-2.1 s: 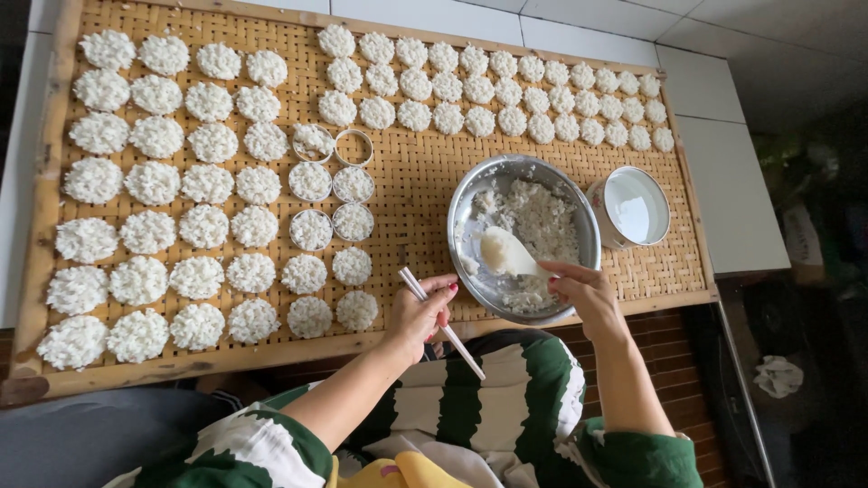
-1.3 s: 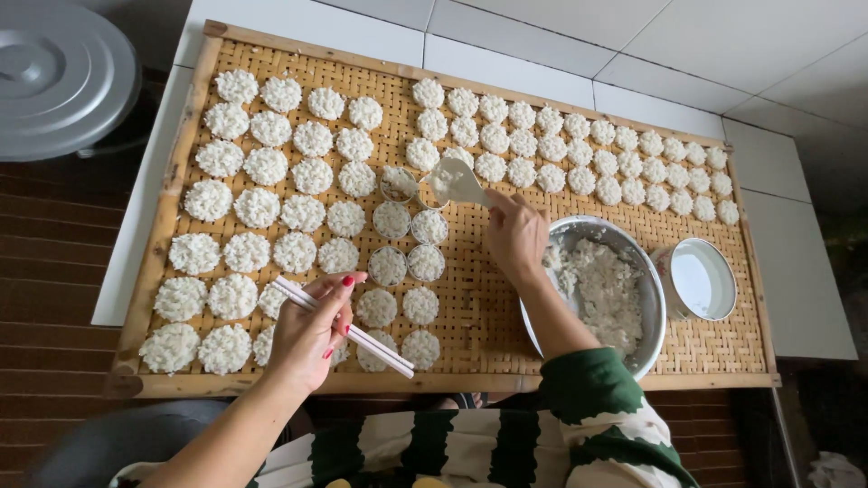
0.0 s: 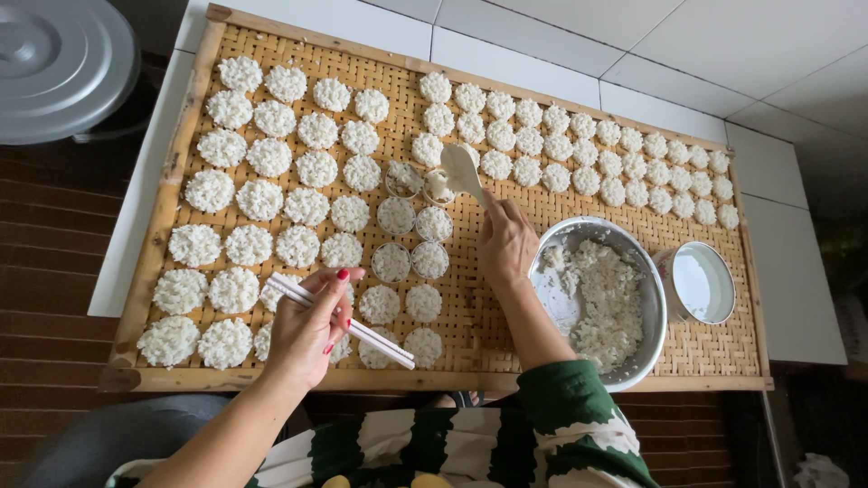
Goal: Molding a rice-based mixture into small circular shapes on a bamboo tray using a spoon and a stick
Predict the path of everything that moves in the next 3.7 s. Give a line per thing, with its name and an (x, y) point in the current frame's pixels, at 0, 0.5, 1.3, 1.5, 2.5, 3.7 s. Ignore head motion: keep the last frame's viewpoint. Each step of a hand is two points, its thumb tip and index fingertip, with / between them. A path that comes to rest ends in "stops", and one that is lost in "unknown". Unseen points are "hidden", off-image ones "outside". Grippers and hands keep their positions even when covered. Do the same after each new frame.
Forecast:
white plastic rice paddle: (471, 183) (467, 185) (465, 184) (464, 184) (585, 290) (565, 310)
white chopstick: (339, 324) (384, 215) (408, 191) (424, 198) (381, 240) (471, 364)
white chopstick: (343, 316) (383, 209) (408, 185) (423, 191) (380, 233) (473, 358)
left hand: (340, 277)/(358, 270) (389, 203)/(392, 206) (414, 181)/(416, 184) (427, 188)/(429, 190) (378, 236)/(376, 227) (466, 363)/(461, 348)
right hand: (493, 209)/(487, 189) (490, 210)/(484, 192) (491, 211)/(485, 191) (491, 211)/(483, 192) (609, 324)/(606, 304) (610, 316)/(605, 323)

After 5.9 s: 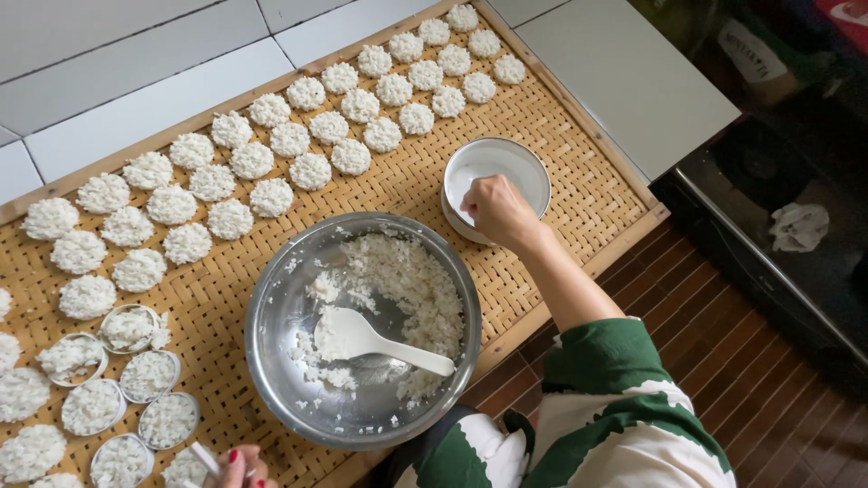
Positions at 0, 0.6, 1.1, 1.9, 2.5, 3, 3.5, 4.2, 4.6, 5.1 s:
white chopstick: (210, 465) (249, 462) (232, 446) (252, 468) (261, 463) (315, 454) (351, 448) outside outside outside
white chopstick: (208, 454) (246, 437) (230, 427) (255, 458) (262, 448) (318, 448) (348, 439) outside outside (76, 476)
left hand: (237, 458)/(256, 453) (294, 433)/(282, 420) (270, 416)/(272, 395) (287, 453)/(287, 434) (290, 433)/(289, 395) (320, 407)/(326, 362) (367, 465)/(357, 439) outside outside outside
right hand: (472, 207)/(464, 209) (470, 212)/(470, 213) (471, 204)/(467, 202) (497, 190)/(477, 188) (502, 250)/(481, 234) (458, 328)/(455, 308) (440, 400)/(425, 392) (480, 188)/(459, 152) outside outside

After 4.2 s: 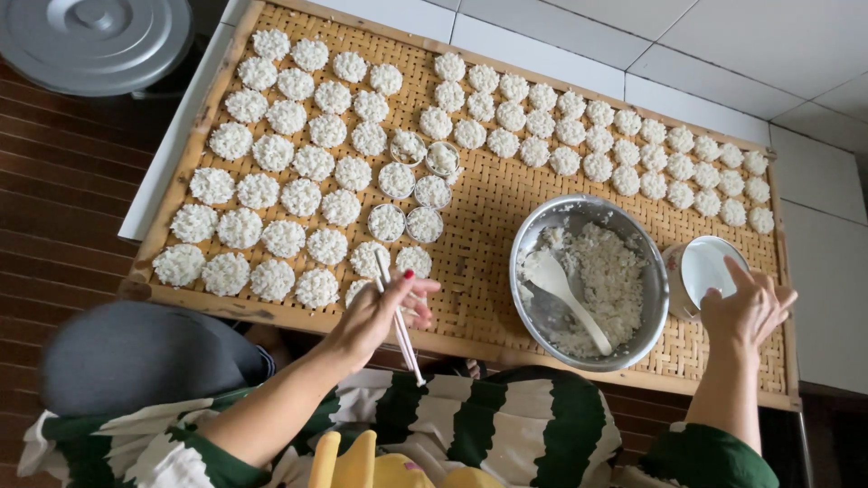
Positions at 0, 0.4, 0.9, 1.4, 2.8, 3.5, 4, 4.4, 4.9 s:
white chopstick: (397, 319) (373, 305) (374, 248) (419, 178) (429, 175) (419, 158) (415, 155) (452, 189) (486, 220)
white chopstick: (401, 314) (389, 301) (472, 234) (502, 185) (494, 196) (474, 184) (497, 187) stops
left hand: (406, 278)/(432, 292) (369, 244)/(421, 279) (381, 217)/(414, 228) (436, 158)/(443, 175) (434, 158)/(443, 173) (422, 144)/(431, 152) (415, 152)/(420, 148) (441, 212)/(443, 211) (472, 264)/(476, 254)
right hand: (721, 293)/(732, 258) (500, 317)/(494, 300) (456, 241)/(448, 242) (501, 182)/(495, 175) (496, 190)/(487, 190) (468, 173)/(464, 165) (497, 183)/(490, 178) stops

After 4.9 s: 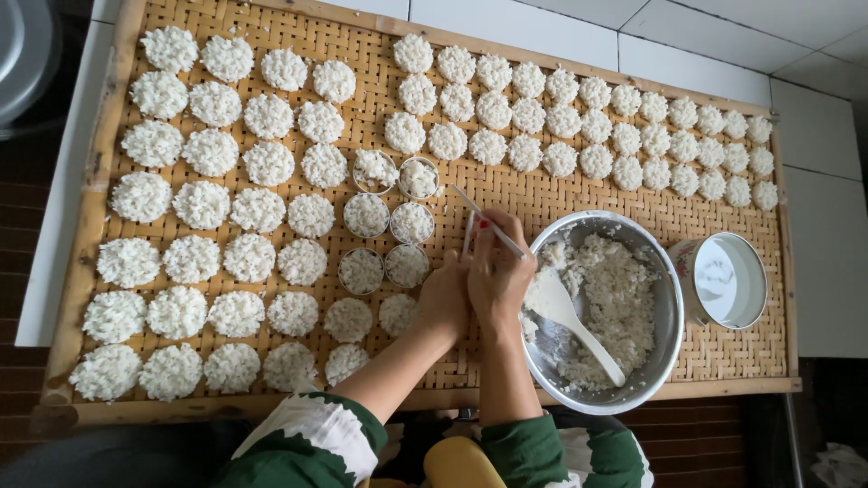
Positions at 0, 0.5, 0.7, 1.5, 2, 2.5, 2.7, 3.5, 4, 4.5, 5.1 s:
white chopstick: (469, 233) (402, 226) (399, 203) (389, 204) (312, 197) (317, 197) (322, 197) (381, 207) (334, 215) (327, 214) (324, 211)
white chopstick: (490, 222) (497, 220) (486, 217) (467, 217) (416, 197) (409, 192) (424, 203) (454, 212) (455, 209) (425, 206) (424, 208)
left hand: (460, 286)/(463, 273) (428, 257)/(433, 253) (420, 205)/(424, 195) (410, 196)/(418, 186) (333, 187)/(335, 177) (335, 188)/(339, 179) (338, 189)/(343, 177) (394, 198)/(402, 188) (354, 205)/(356, 187) (343, 203)/(347, 186) (338, 201)/(344, 189)
right hand: (487, 222)/(480, 214) (497, 224)/(489, 210) (488, 222)/(480, 209) (468, 216)/(457, 212) (417, 196)/(405, 189) (414, 192)/(401, 185) (429, 201)/(418, 193) (458, 211)/(447, 208) (461, 210)/(452, 203) (430, 200)/(419, 197) (431, 204)/(419, 203)

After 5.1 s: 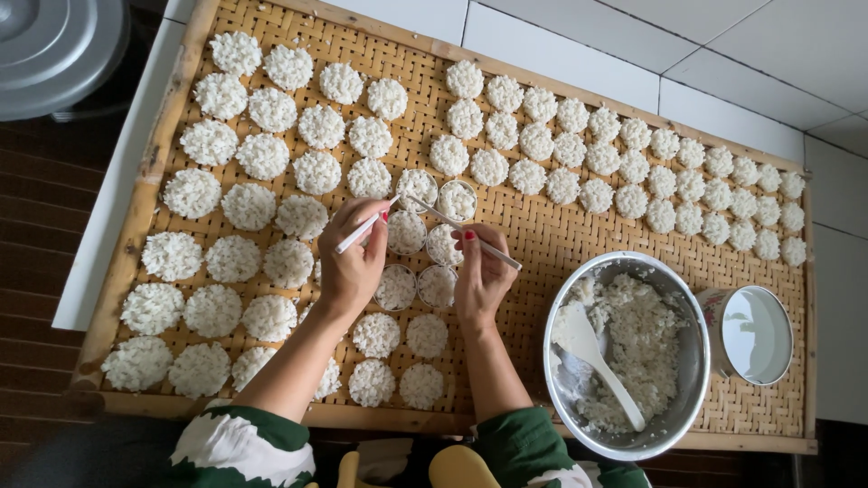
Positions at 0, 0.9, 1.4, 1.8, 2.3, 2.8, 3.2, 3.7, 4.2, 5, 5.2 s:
white chopstick: (368, 224) (355, 235) (357, 239) (356, 241) (355, 241) (348, 234) (373, 246) (317, 265) (317, 280) stops
white chopstick: (465, 232) (463, 215) (456, 204) (467, 215) (490, 235) (477, 234) (496, 246) (499, 243) (510, 238) (514, 245) (515, 243)
left hand: (381, 216)/(390, 205) (372, 225)/(378, 210) (374, 230)/(381, 215) (373, 231)/(382, 217) (370, 232)/(380, 215) (369, 224)/(379, 208) (389, 239)/(399, 222) (350, 266)/(359, 248) (350, 276)/(357, 255) stops
right hand: (473, 229)/(460, 226) (469, 211)/(459, 207) (458, 200)/(449, 197) (470, 209)/(460, 206) (495, 228)/(483, 223) (477, 232)/(467, 229) (503, 243)/(490, 241) (507, 237)/(495, 235) (521, 235)/(509, 234) (519, 240)/(508, 236) (525, 243)/(514, 242)

